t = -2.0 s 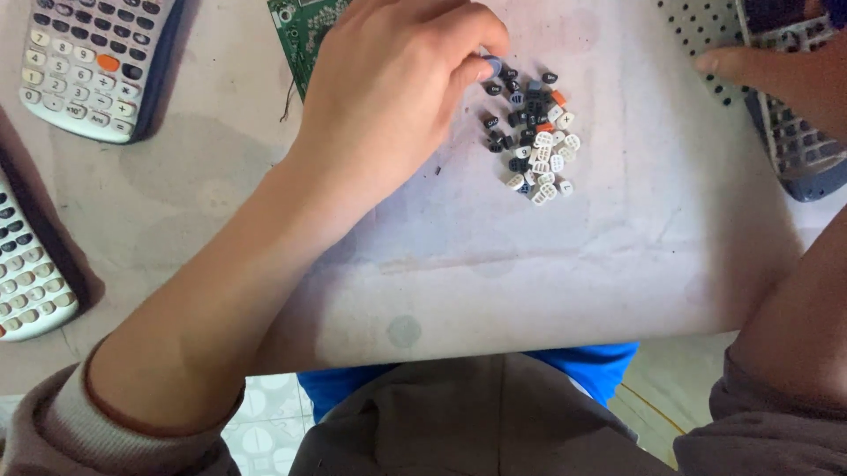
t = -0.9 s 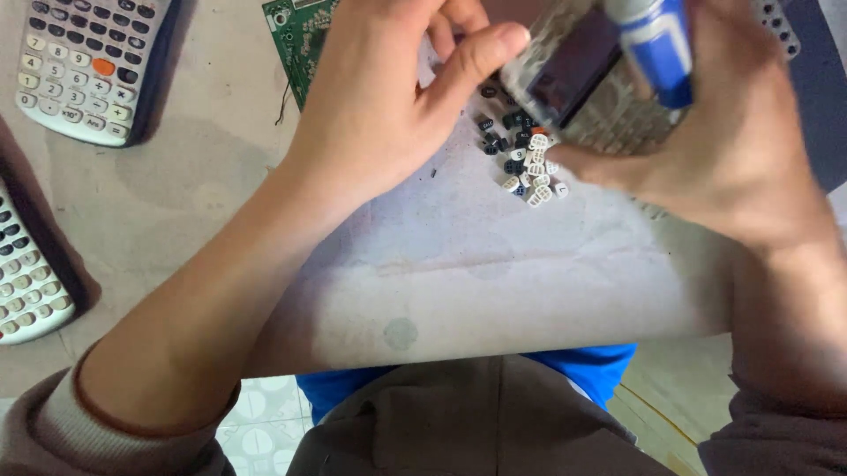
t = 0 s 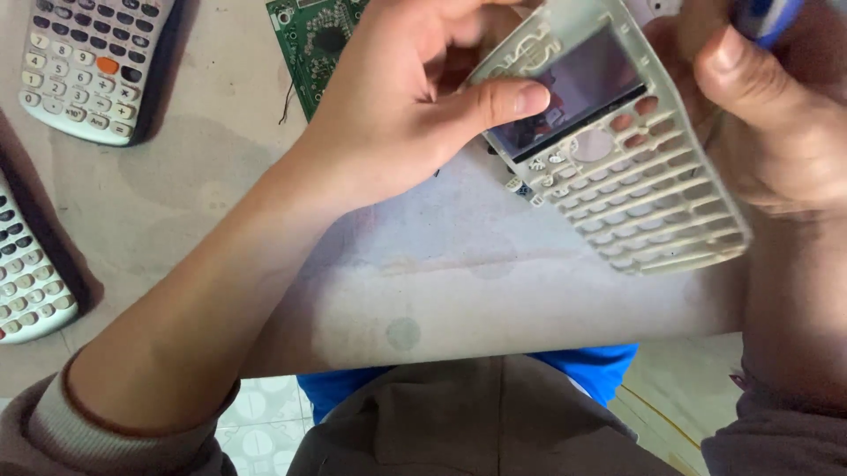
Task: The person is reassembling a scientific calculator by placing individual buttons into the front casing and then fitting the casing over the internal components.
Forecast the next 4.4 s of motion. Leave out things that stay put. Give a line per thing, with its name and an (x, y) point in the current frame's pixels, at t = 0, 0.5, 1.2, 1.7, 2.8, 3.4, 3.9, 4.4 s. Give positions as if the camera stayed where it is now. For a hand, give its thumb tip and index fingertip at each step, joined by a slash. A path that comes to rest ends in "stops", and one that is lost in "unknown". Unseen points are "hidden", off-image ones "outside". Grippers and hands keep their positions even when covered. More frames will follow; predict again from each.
silver calculator front casing: (614, 148) (650, 111) (650, 105) (593, 131) (602, 157) (605, 151) (606, 139) (687, 59)
blue and white handled screwdriver: (768, 16) hidden hidden (761, 27) (764, 45) (750, 24) (645, 26) (720, 45)
left hand: (547, 98)/(565, 21) (540, 62)/(505, 54) (546, 54)/outside (544, 73)/outside (536, 113)/(535, 34) (534, 102)/(539, 35) (553, 85)/outside (463, 19)/(464, 32)
right hand: (710, 47)/(706, 90) (690, 86)/(550, 180) (681, 65)/(578, 120) (648, 84)/(721, 65) (619, 105)/(695, 106) (670, 70)/(708, 90) (659, 127)/(574, 132) (737, 5)/(604, 23)

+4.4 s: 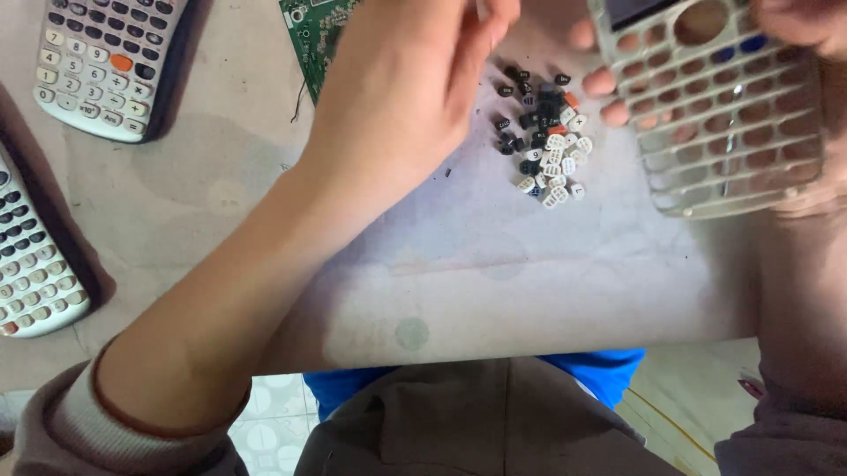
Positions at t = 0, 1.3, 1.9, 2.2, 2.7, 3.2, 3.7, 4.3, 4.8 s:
silver calculator front casing: (708, 59) (681, 63) (680, 69) (650, 100) (587, 119) (533, 93) (544, 118) (585, 108) (613, 95)
blue and white handled screwdriver: (744, 45) (719, 56) (712, 38) (708, 28) (683, 26) (719, 14) (667, 8) stops
left hand: (479, 17)/(480, 30) (477, 63)/(494, 50) (462, 53)/(503, 8) (528, 29)/(517, 1) (526, 35)/(515, 19) outside/(495, 3) (514, 16)/outside (553, 61)/(542, 23) (562, 45)/(539, 35)
right hand: (764, 3)/(622, 22) (701, 27)/(589, 48) (705, 44)/(600, 56) (665, 97)/(573, 88) (653, 83)/(586, 91) (665, 22)/outside (640, 53)/(618, 30) (632, 46)/(615, 38) outside/(537, 45)

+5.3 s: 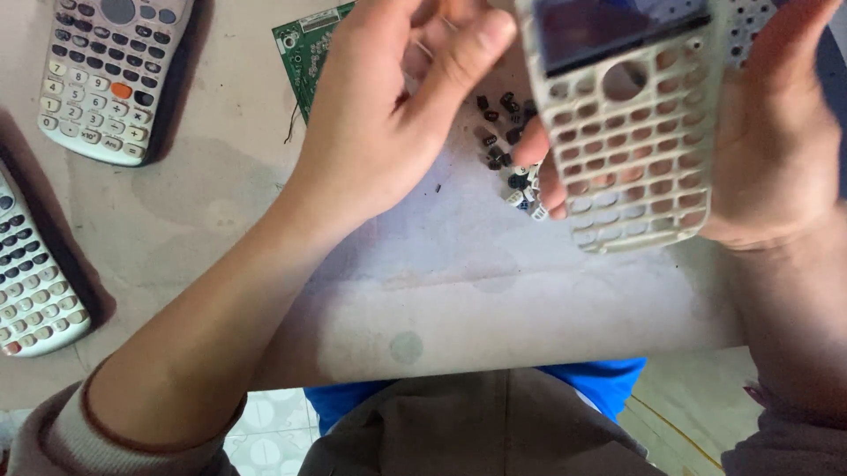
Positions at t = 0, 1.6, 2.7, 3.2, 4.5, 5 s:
silver calculator front casing: (627, 95) (659, 64) (655, 67) (648, 73) (639, 75) (638, 74)
small blue-grey button: hidden hidden (445, 90) (445, 90) (454, 47) hidden
large round blue-grey navigation button: hidden (450, 24) (489, 83) stops
left hand: (501, 39)/(467, 55) (463, 45)/(434, 32) unknown
right hand: (815, 8)/(579, 85) (701, 19)/(597, 35) (696, 26)/(586, 41) (689, 30)/(561, 92) (662, 47)/(566, 84) (655, 50)/(564, 84)

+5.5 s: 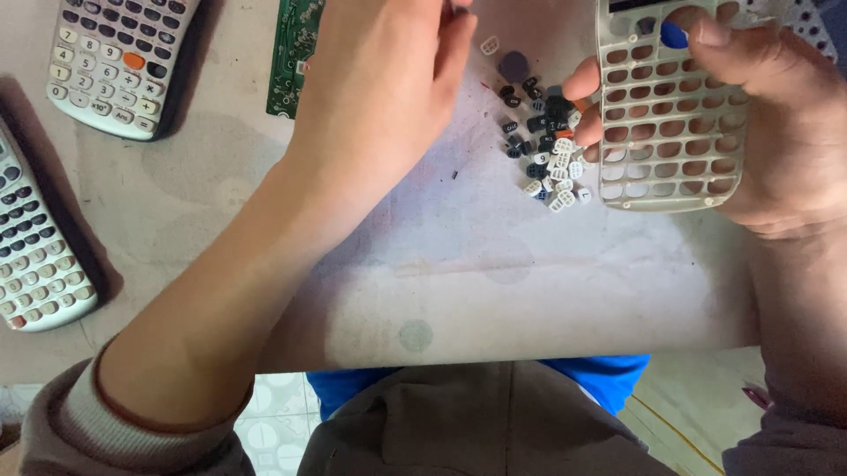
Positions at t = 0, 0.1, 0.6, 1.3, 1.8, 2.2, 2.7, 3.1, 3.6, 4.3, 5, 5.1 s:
left hand: (463, 23)/(451, 29) (461, 22)/(440, 38) (457, 33)/(454, 30) (451, 59)/outside (463, 71)/outside (466, 68)/outside (462, 83)/outside (418, 72)/outside (424, 68)/outside (450, 62)/outside (461, 33)/outside (465, 44)/(486, 4)
right hand: (693, 33)/(593, 73) (695, 33)/(594, 72) (693, 32)/(595, 73) (693, 34)/(594, 68) (692, 34)/(593, 73) (689, 34)/(595, 75) (691, 40)/(594, 74) (684, 36)/(597, 78) (685, 44)/(587, 76) (711, 11)/(689, 27) (706, 18)/(692, 29) (706, 17)/(690, 22)

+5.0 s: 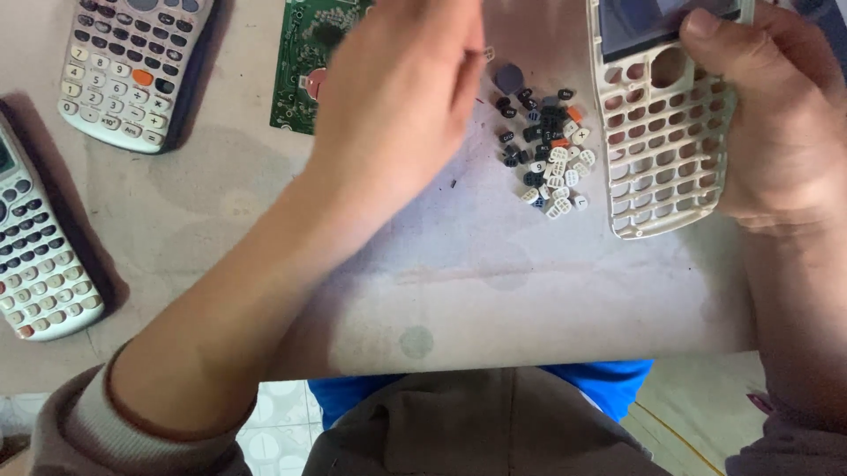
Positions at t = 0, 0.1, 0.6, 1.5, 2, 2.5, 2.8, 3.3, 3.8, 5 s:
silver calculator front casing: (668, 82) (670, 82) (654, 87) (636, 93) (636, 90) (644, 90) (642, 83) (642, 83) (634, 86) (602, 129)
left hand: (459, 48)/outside (463, 58)/(482, 21) (452, 62)/outside (454, 68)/(492, 25) (455, 72)/(492, 29) (424, 48)/(461, 16) (432, 74)/(514, 24) (449, 59)/outside (529, 65)/(502, 38) (552, 81)/(544, 15)
right hand: (694, 32)/(681, 42) (694, 31)/(679, 35) (673, 54)/(650, 60) (650, 67)/(616, 54) (647, 69)/(615, 50) (651, 68)/(634, 38) (647, 63)/(640, 41) (648, 59)/outside (637, 75)/(626, 42) (606, 104)/(598, 126)

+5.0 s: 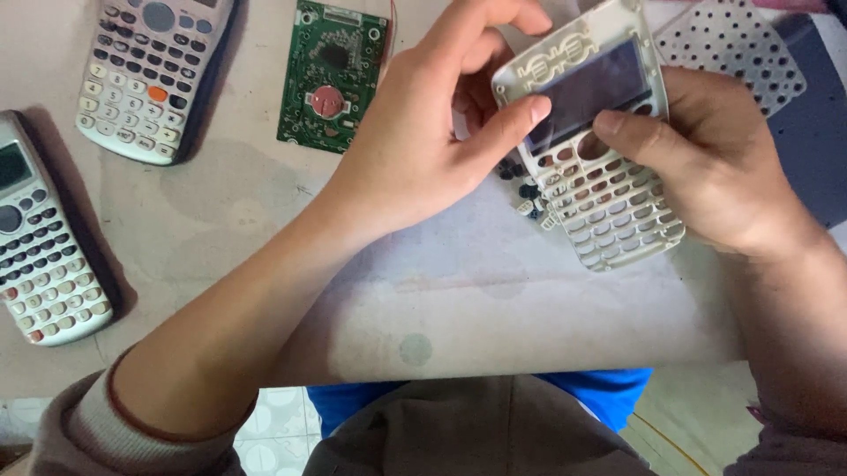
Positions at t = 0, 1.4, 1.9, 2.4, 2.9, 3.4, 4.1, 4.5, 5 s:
silver calculator front casing: (596, 143) (614, 125) (608, 129) (595, 136) (589, 139) (597, 138) (582, 142) (603, 89) (561, 160)
left hand: (547, 98)/(538, 39) outside/(394, 1) (536, 74)/outside (550, 92)/(548, 10) (564, 127)/(551, 29) (561, 110)/(560, 39) (561, 113)/(520, 41) (525, 54)/(543, 16) (535, 46)/(553, 62)
right hand: (600, 118)/(592, 139) (627, 94)/(612, 116) (614, 102)/(603, 126) (613, 98)/(592, 131) (604, 104)/(593, 140) (687, 75)/(573, 92) (600, 214)/(585, 107) (570, 180)/(620, 47) (617, 98)/(613, 56)

